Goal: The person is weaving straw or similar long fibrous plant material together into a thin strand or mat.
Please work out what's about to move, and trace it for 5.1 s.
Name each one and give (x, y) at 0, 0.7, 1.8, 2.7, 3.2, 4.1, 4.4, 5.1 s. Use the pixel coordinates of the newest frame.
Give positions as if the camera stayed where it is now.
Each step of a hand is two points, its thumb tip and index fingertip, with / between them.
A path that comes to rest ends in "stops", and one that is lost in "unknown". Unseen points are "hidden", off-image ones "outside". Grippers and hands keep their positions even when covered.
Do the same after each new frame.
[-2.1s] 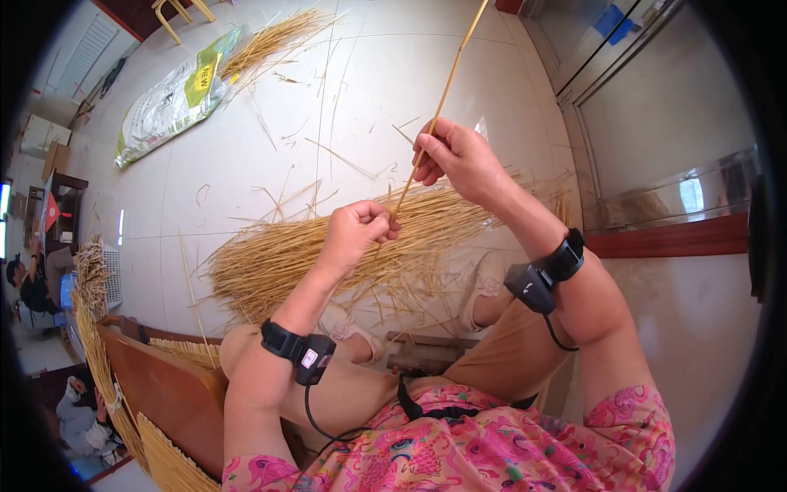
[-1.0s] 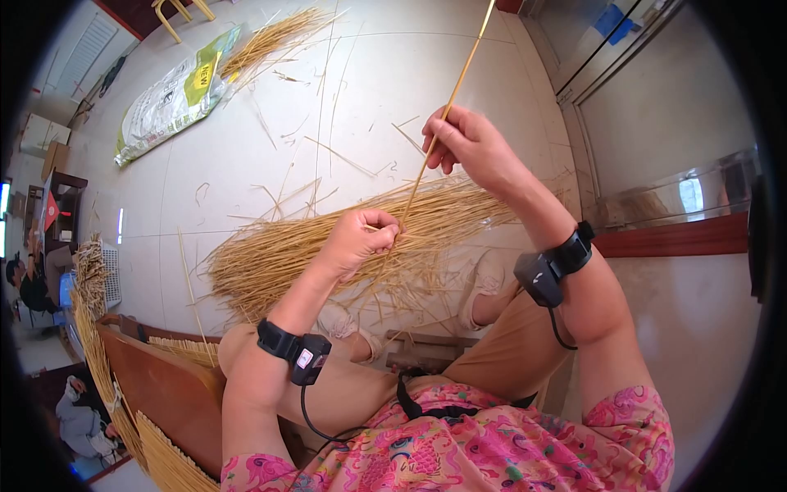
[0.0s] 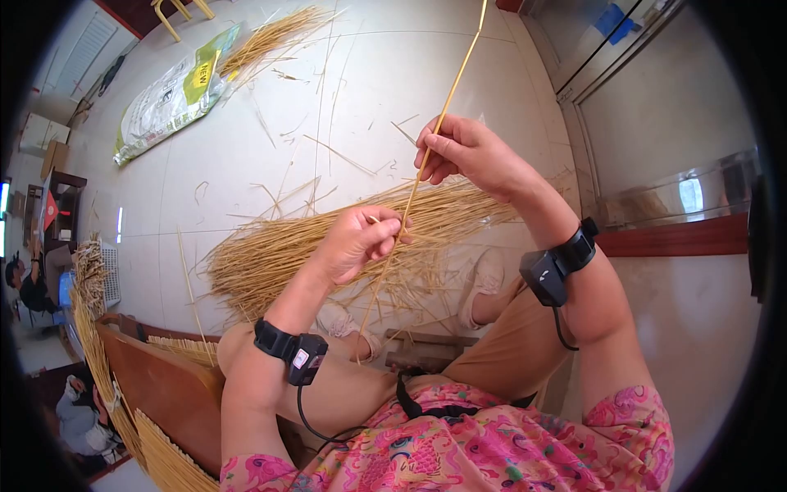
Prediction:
long yellow straw stalk: (434, 135) (425, 138) (423, 139) (371, 165) (386, 148) (393, 109) (352, 122) (366, 127)
left hand: (397, 224)/(403, 228) (390, 222)/(393, 222) (393, 230)/(397, 233) (384, 191)/(391, 189) (391, 165)/(403, 173) (380, 153)/(386, 147) (343, 104)/(350, 101) (357, 122)/(360, 129)
right hand: (428, 135)/(421, 147) (412, 150)/(411, 159) (414, 152)/(411, 159) (389, 209)/(392, 196) (376, 138)/(378, 144) (396, 125)/(391, 138) (362, 161)/(367, 171) (371, 143)/(372, 151)

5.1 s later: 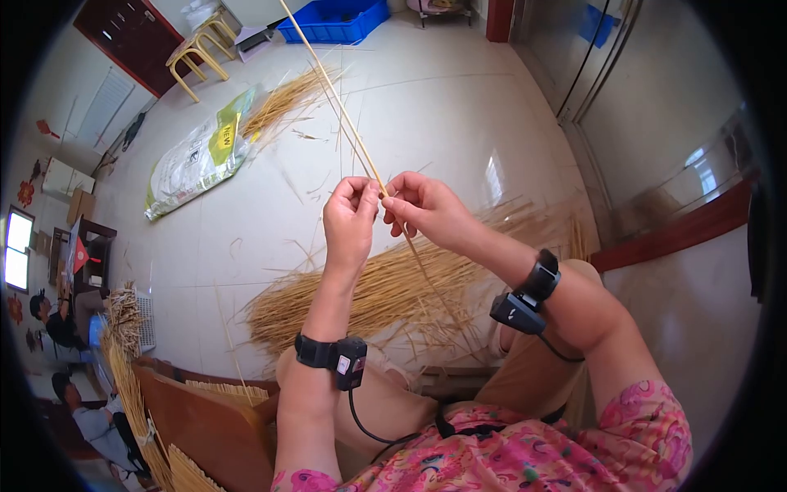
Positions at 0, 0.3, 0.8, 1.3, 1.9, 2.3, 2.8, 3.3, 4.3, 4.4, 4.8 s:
long yellow straw stalk: (381, 187) (406, 172) (441, 161) (463, 165) (414, 194) (410, 194) (434, 174) (415, 193) (411, 194) stops
left hand: (374, 183)/(377, 188) (367, 181)/(374, 185) (411, 222)/(413, 230) (439, 240)/(445, 230) (414, 217)/(419, 219) (404, 220)/(411, 221) (407, 224)/(412, 230) (416, 219)/(421, 223) (410, 217)/(415, 218) stops
right hand: (387, 200)/(388, 206) (407, 164)/(404, 176) (447, 126)/(441, 135) (470, 111)/(461, 120) (410, 174)/(416, 183) (406, 181)/(413, 189) (436, 138)/(434, 148) (410, 174)/(412, 184) (407, 184)/(409, 192) stops

